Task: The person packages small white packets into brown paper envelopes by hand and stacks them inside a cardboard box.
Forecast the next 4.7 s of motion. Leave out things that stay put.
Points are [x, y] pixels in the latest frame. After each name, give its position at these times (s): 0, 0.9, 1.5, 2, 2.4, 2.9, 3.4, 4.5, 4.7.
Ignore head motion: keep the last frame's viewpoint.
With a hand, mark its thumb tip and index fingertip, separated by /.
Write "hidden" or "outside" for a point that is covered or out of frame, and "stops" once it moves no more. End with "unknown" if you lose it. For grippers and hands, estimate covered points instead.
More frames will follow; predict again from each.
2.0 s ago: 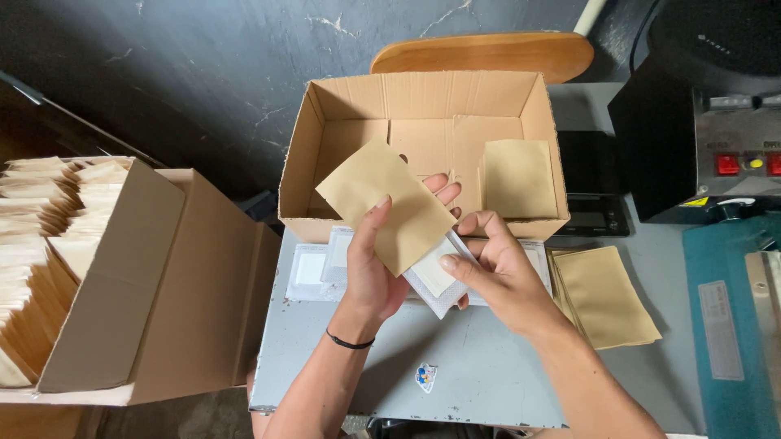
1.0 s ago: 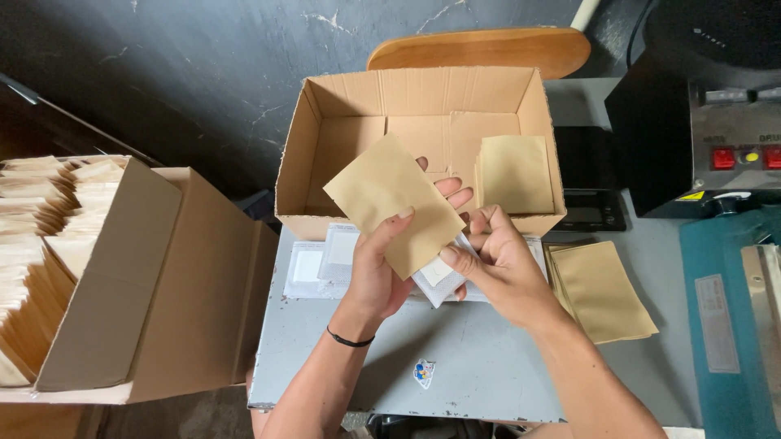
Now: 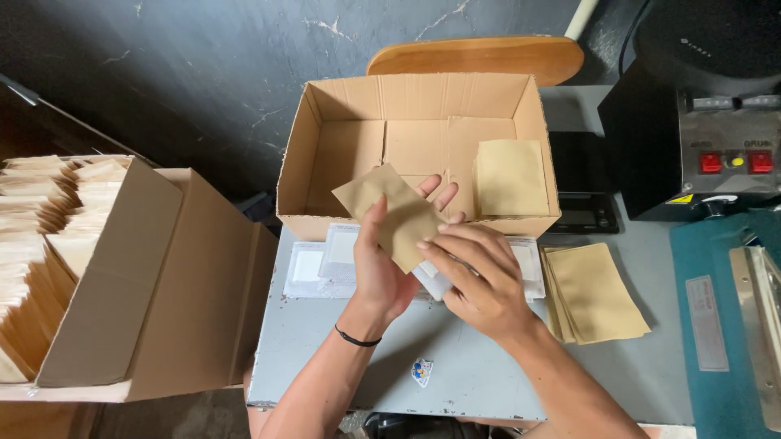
brown paper envelope: [393, 215] [394, 216] [394, 215] [399, 216] [400, 211] [468, 178] [458, 173] [450, 198] [465, 233]
small white packet: [432, 276] [414, 264] [412, 262] hidden hidden hidden hidden hidden hidden
left hand: [382, 195]/[435, 177] [369, 192]/[432, 180] [371, 193]/[433, 181] [375, 196]/[438, 184] [391, 193]/[431, 173] [468, 224]/[469, 218] [460, 224]/[455, 225] [443, 210]/[426, 188] [460, 229]/[442, 200]
right hand: [457, 248]/[418, 244] [444, 247]/[425, 248] [422, 261]/[424, 247] [420, 263]/[434, 248] [465, 250]/[465, 248] [472, 228]/[472, 243] [472, 224]/[472, 236] [474, 244]/[486, 241] [506, 214]/[513, 202]

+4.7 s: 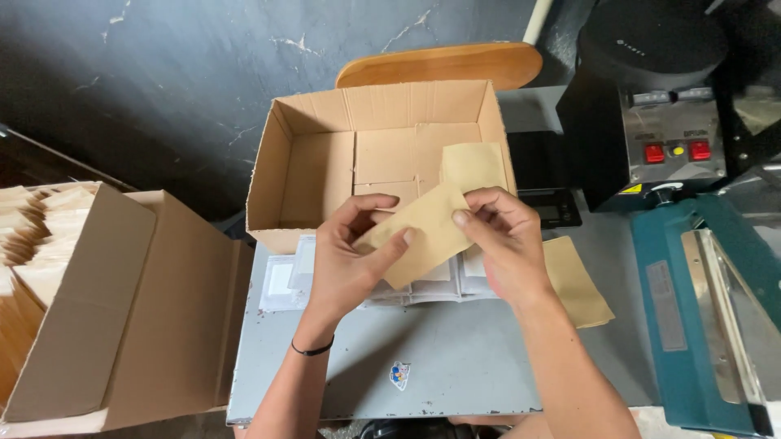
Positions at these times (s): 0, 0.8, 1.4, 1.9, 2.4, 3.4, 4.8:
brown paper envelope: [417, 235] [444, 173] [472, 176] stops
brown paper envelope: [570, 283] [570, 283] [570, 283] [570, 283] [570, 283] [550, 274] [543, 258]
left hand: [409, 232]/[391, 205] [436, 164]/[422, 182] [454, 173]/[449, 164] [457, 174]/[447, 169] [452, 180]/[447, 173] [502, 337]/[516, 330] [532, 354]/[542, 326]
right hand: [457, 214]/[464, 202] [481, 193]/[482, 196] [539, 177]/[542, 174] [508, 194]/[509, 175] [502, 198]/[507, 179] [564, 264]/[560, 261] [576, 282]/[590, 287]

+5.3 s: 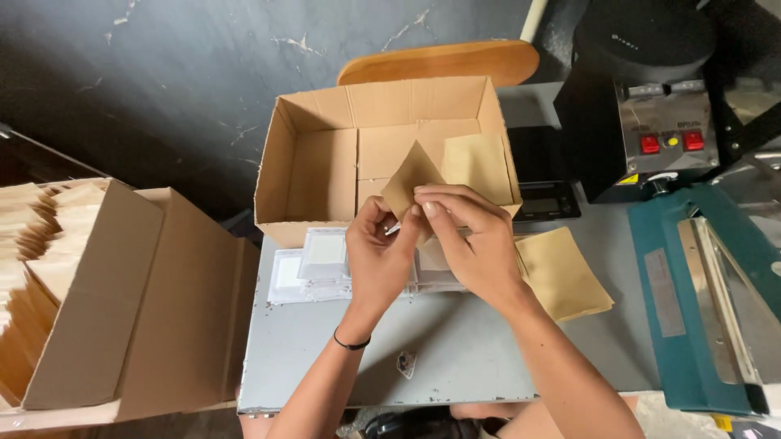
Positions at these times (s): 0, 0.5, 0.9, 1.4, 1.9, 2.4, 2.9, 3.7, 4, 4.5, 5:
brown paper envelope: [415, 183] [419, 187] [416, 191] [402, 186] [405, 186] [408, 189] [420, 204] [414, 196] [413, 192] [402, 183] [392, 198]
left hand: [411, 211]/[405, 217] [424, 209]/[429, 197] [427, 219]/[424, 206] [416, 218]/[420, 217] [415, 217]/[415, 215] [356, 199]/[360, 194] [340, 190]/[346, 192] [363, 206]/[369, 212] [358, 203]/[362, 205] [355, 172]/[349, 161] [371, 174]/[364, 142]
right hand: [430, 202]/[412, 200] [430, 204]/[422, 190] [426, 208]/[419, 198] [415, 232]/[420, 202] [450, 205]/[446, 199] [462, 198]/[454, 191] [464, 190]/[464, 199] [463, 190]/[461, 206] [460, 192]/[458, 203] [448, 204]/[445, 206] [428, 222]/[422, 226]

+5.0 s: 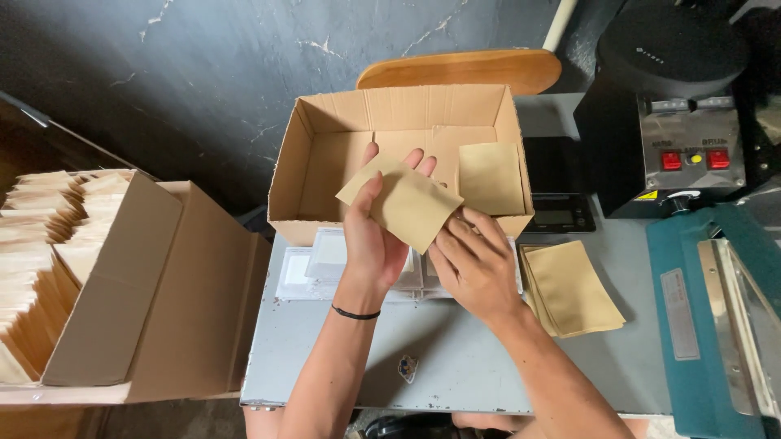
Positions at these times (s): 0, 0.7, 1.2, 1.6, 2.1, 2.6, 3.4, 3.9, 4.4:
brown paper envelope: [402, 202] [396, 201] [395, 202] [374, 199] [360, 199] [386, 207] [396, 214] [413, 222] [411, 221]
left hand: [382, 178]/[377, 145] [340, 169]/[370, 138] [388, 178]/[411, 152] [375, 182]/[391, 158] [361, 184]/[373, 158] [390, 194]/[401, 165] [404, 199]/[413, 169] [427, 211]/[435, 179] [423, 203]/[448, 188]
right hand: [437, 229]/[431, 232] [429, 249]/[425, 250] [419, 250]/[417, 246] [432, 240]/[407, 233] [503, 198]/[494, 188] [496, 266]/[518, 248] [475, 274]/[519, 251] stops

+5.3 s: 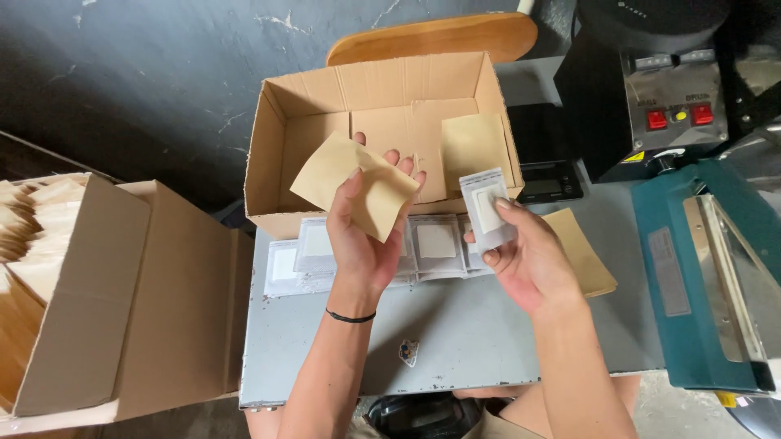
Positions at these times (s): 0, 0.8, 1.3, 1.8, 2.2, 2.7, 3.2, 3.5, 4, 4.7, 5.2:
brown paper envelope: [356, 184] [329, 180] [340, 182] [353, 183] [362, 183] [371, 185] [406, 172] [369, 198] [357, 196] [361, 197] [365, 197]
small white packet: [488, 210] [412, 215] [413, 229] [416, 236] [420, 240] [422, 240] [484, 203] [407, 255] [388, 242] [387, 239] [382, 237]
left hand: [359, 168]/[363, 136] [330, 165]/[332, 131] [344, 170]/[349, 134] [358, 171]/[370, 134] [377, 181]/[379, 135] [388, 186]/[398, 138] [391, 185]/[383, 144] [345, 174]/[395, 150] [330, 174]/[331, 147] [333, 176]/[338, 149] [335, 176]/[345, 146]
right hand: [493, 198]/[488, 206] [405, 215]/[403, 218] [401, 229]/[399, 234] [405, 233]/[401, 236] [414, 232]/[415, 219] [409, 228]/[411, 205] [448, 202]/[462, 190] [428, 227]/[391, 228] [416, 231]/[396, 232] [403, 234]/[392, 226] [395, 241]/[395, 224]

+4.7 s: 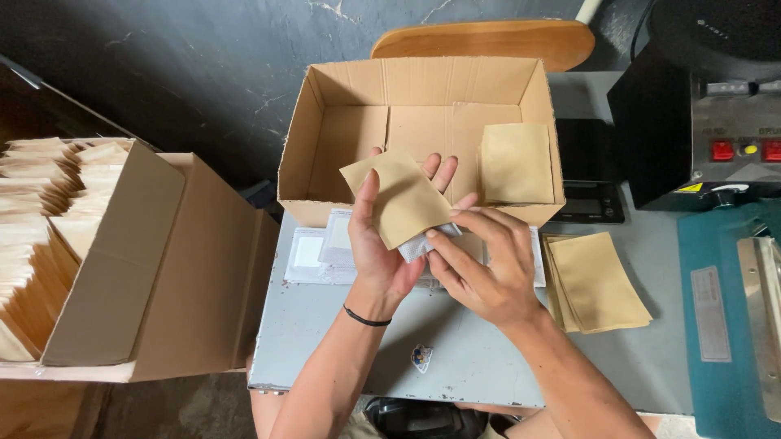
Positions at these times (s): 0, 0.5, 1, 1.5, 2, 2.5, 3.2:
brown paper envelope: [398, 196] [401, 197] [409, 200] [440, 198] [487, 155] stops
left hand: [373, 172]/[380, 145] [376, 172]/[387, 142] [383, 175]/[398, 147] [458, 184]/[462, 161] [473, 204]/[476, 204] [468, 204]/[472, 205] [481, 209]/[481, 204]
right hand: [439, 241]/[429, 231] [430, 246]/[432, 229] [427, 248]/[436, 232] [470, 223]/[472, 240] [491, 203]/[490, 219] [488, 199]/[488, 228] [485, 201]/[482, 218]

